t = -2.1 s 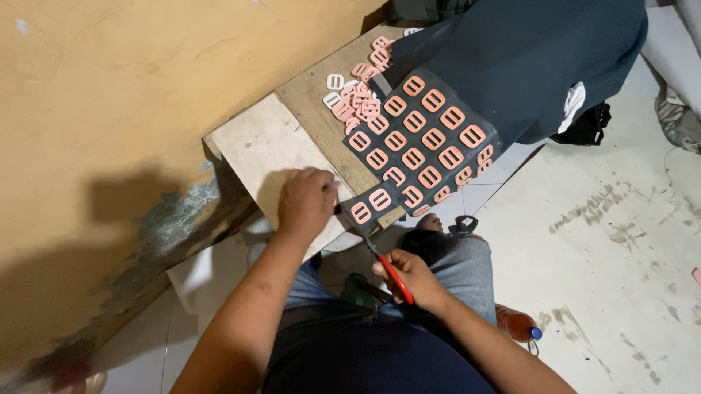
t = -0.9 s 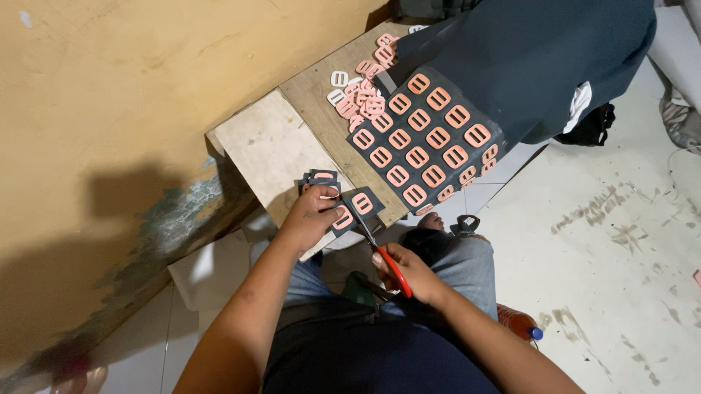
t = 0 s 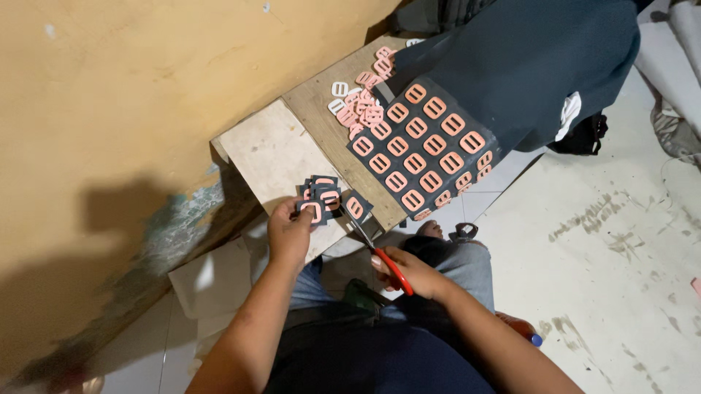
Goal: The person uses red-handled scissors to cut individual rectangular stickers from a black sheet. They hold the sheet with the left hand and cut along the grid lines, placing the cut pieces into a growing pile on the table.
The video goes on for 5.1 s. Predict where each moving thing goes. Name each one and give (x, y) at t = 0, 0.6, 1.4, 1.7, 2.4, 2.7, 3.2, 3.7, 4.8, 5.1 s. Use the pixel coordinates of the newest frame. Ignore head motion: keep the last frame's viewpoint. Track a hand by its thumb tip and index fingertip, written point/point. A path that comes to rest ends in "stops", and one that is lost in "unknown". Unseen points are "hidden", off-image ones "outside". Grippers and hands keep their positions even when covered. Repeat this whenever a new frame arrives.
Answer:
red-handled scissors: (376, 251) (370, 251) (537, 109) (532, 96) (493, 216) (503, 238) (502, 241) (529, 247) (495, 300) (498, 301)
large black sheet with pink buckle shapes: (427, 144) (427, 144) (427, 144) (427, 144) (427, 144) (428, 147) (460, 158) (470, 169) (465, 162) (465, 164)
black square with pink buckle shape: (355, 207) (346, 213) (345, 203) (341, 196) (343, 191) stops
left hand: (311, 207)/(306, 199) (347, 203)/(340, 203) (342, 205)/(341, 201) (340, 195)/(338, 181) (423, 248)/(414, 233) (436, 226)/(431, 225) (443, 195)/(457, 191) (479, 255)/(480, 244) (462, 244)/(467, 238) (462, 245)/(466, 236)
right hand: (372, 260)/(374, 264) (373, 273)/(384, 243) (520, 125)/(550, 123) (516, 111)/(540, 107) (471, 220)/(474, 221) (484, 246)/(490, 245) (502, 231)/(487, 229) (502, 251)/(501, 242) (498, 318)/(487, 309) (498, 321)/(491, 312)

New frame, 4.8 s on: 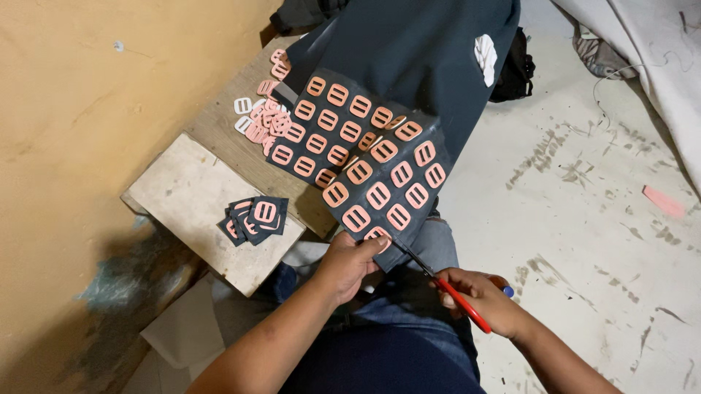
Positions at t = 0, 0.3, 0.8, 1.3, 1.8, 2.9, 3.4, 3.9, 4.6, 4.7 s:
red-handled scissors: (436, 280) (441, 279) (440, 282) (429, 275) (424, 269) (412, 257) (409, 256) (410, 261) (392, 243) (392, 242)
large black sheet with pink buckle shapes: (366, 155) (366, 157) (363, 157) (364, 157) (362, 156) (356, 156) (352, 154) (346, 150) (336, 145) (334, 146)
left hand: (385, 238)/(390, 229) (384, 240)/(389, 228) (385, 243)/(387, 234) (386, 245)/(386, 237) (391, 249)/(391, 240) (367, 230)/(373, 228) (365, 230)/(372, 229) (349, 213)/(352, 211) stops
right hand: (440, 298)/(432, 290) (443, 300)/(437, 292) (443, 299)/(441, 296) (433, 293)/(426, 287) (423, 286)/(417, 276) (406, 267)/(401, 264) (405, 266)/(409, 272) (405, 268)/(410, 276) (388, 252)/(388, 260) (388, 251)/(389, 260)

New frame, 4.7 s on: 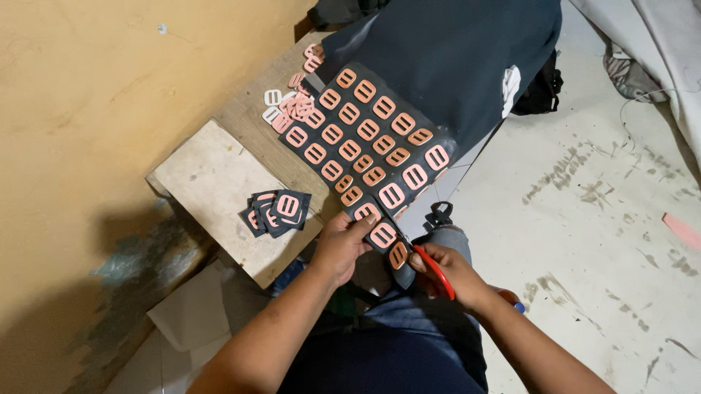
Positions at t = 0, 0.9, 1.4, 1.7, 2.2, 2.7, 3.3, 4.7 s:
red-handled scissors: (415, 247) (411, 240) (400, 230) (400, 230) (399, 237) (384, 213) (384, 210) (375, 196)
large black sheet with pink buckle shapes: (367, 146) (360, 140) stops
left hand: (372, 216)/(377, 213) (360, 212)/(359, 199) (364, 217)/(363, 201) (364, 215)/(362, 199) (351, 196)/(344, 183) (354, 200)/(347, 185) (355, 201)/(347, 187) (325, 166)/(322, 158)
right hand: (411, 256)/(410, 266) (411, 244)/(405, 252) (395, 235)/(395, 247) (397, 236)/(400, 249) (397, 243)/(401, 257) (382, 219)/(382, 233) (382, 215)/(385, 232) (375, 203)/(379, 217)

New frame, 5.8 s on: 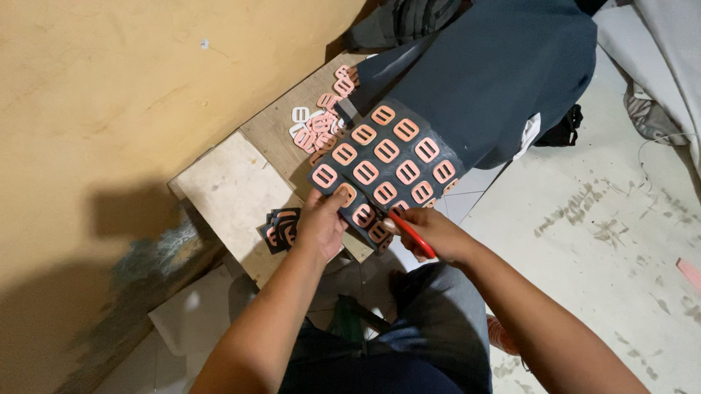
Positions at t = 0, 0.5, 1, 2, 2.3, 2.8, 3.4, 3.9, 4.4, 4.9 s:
red-handled scissors: (390, 214) (382, 208) (369, 199) (371, 204) (436, 190) (556, 153) (364, 302) (351, 296) stops
large black sheet with pink buckle shapes: (390, 164) (390, 166) (390, 164) (402, 171) stops
long black strip with pink buckle shapes: hidden hidden hidden (353, 218) (382, 235) (404, 100) (342, 217) (342, 224) stops
black square with pink buckle shape: hidden hidden hidden hidden hidden hidden (295, 243) (303, 268) (306, 267) (301, 262)
left hand: (344, 189)/(339, 180) (345, 195)/(340, 184) (345, 200)/(339, 186) (330, 192)/(329, 191) (394, 211)/(396, 198) (324, 129)/(329, 111) (295, 244)/(288, 233) (300, 267)/(294, 258) (304, 268)/(300, 258) (298, 261)/(294, 252)
right hand: (386, 221)/(394, 237) (376, 214)/(390, 232) (362, 203)/(371, 219) (368, 210)/(378, 225) (446, 195)/(427, 209) (555, 157)/(534, 169) (365, 315)/(367, 320) (348, 307)/(352, 311) (346, 299)/(350, 305) (350, 300)/(359, 308)

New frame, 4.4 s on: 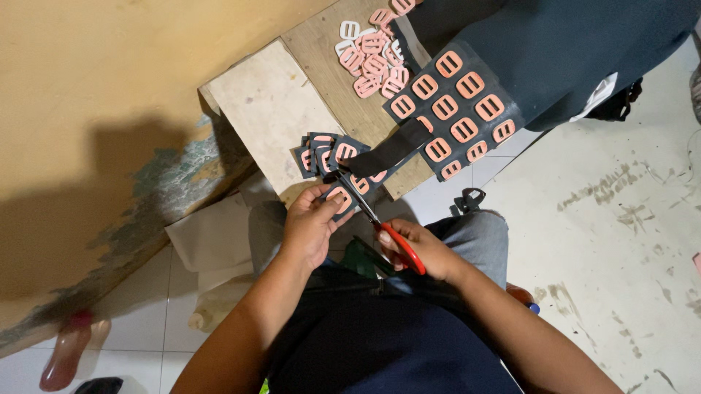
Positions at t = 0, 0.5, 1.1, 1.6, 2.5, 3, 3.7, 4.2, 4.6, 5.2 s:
red-handled scissors: (382, 225) (386, 228) (392, 227) (388, 232) (476, 147) (627, 62) (398, 228) (391, 226) stops
long black strip with pink buckle shapes: (386, 158) (386, 157) (393, 154) (381, 153) (408, 167) (431, 130) (427, 131) (426, 137) (427, 138) (439, 127)
black square with pink buckle shape: (338, 199) (334, 193) (325, 150) stops
black square with pink buckle shape: hidden hidden hidden hidden (339, 172) (349, 165) (349, 176) (347, 191) (348, 192) (339, 168)
black square with pink buckle shape: hidden hidden hidden hidden (365, 170) (375, 153) (374, 165) (372, 177) stops
black square with pink buckle shape: hidden hidden hidden hidden (390, 169) (402, 142) (394, 154) (393, 162) stops
left hand: (339, 198)/(335, 189) (335, 190)/(330, 181) (344, 179)/(335, 165) (358, 174)/(354, 166) (351, 178)/(352, 169) (367, 168)/(365, 158) (352, 171)/(353, 168) (351, 187)/(353, 185) (352, 189)/(355, 186) (347, 168)/(335, 153)
right hand: (380, 235)/(380, 243) (383, 237)/(390, 247) (389, 237)/(391, 245) (389, 245)/(385, 246) (448, 149)/(476, 133) (567, 75)/(601, 69) (404, 237)/(391, 242) (389, 237)/(386, 239) (389, 234)/(389, 240) (389, 238)/(395, 246)

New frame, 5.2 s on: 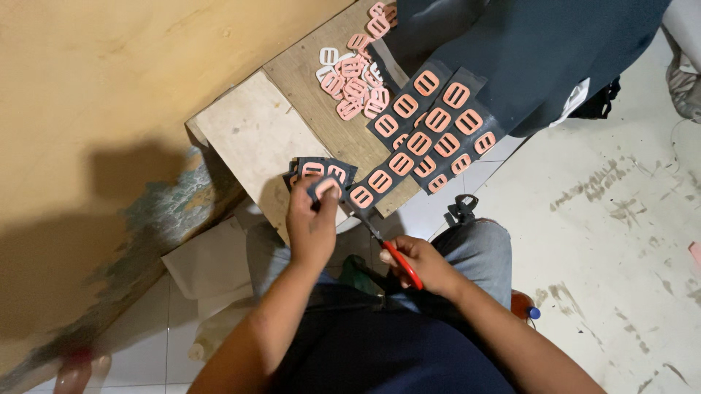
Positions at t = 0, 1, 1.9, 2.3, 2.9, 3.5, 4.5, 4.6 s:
red-handled scissors: (383, 243) (399, 255) (386, 241) (390, 242) (386, 252) (396, 250) (395, 242) (396, 235)
long black strip with pink buckle shapes: (419, 143) (409, 153) (411, 153) (411, 154) (406, 153) (398, 166) (404, 152) (404, 152)
black square with pink buckle shape: (326, 189) (323, 151) stops
black square with pink buckle shape: (360, 197) (352, 204) (343, 214) (345, 215) (333, 176) (329, 179) (329, 179) hidden
black square with pink buckle shape: (380, 181) (373, 185) (364, 196) (365, 197) (360, 207) (345, 218) (339, 212) (333, 193)
left hand: (334, 189)/(321, 176) (350, 198)/(347, 186) (341, 208)/(335, 195) (342, 209)/(335, 196) (353, 196)/(340, 184) (346, 209)/(341, 191) (337, 201)/(329, 189) (331, 187)/(327, 179)
right hand: (381, 255)/(388, 261) (401, 270)/(394, 268) (385, 253)/(386, 256) (390, 251)/(393, 261) (385, 266)/(391, 270) (396, 261)/(396, 267) (393, 254)/(398, 261) (393, 248)/(398, 254)

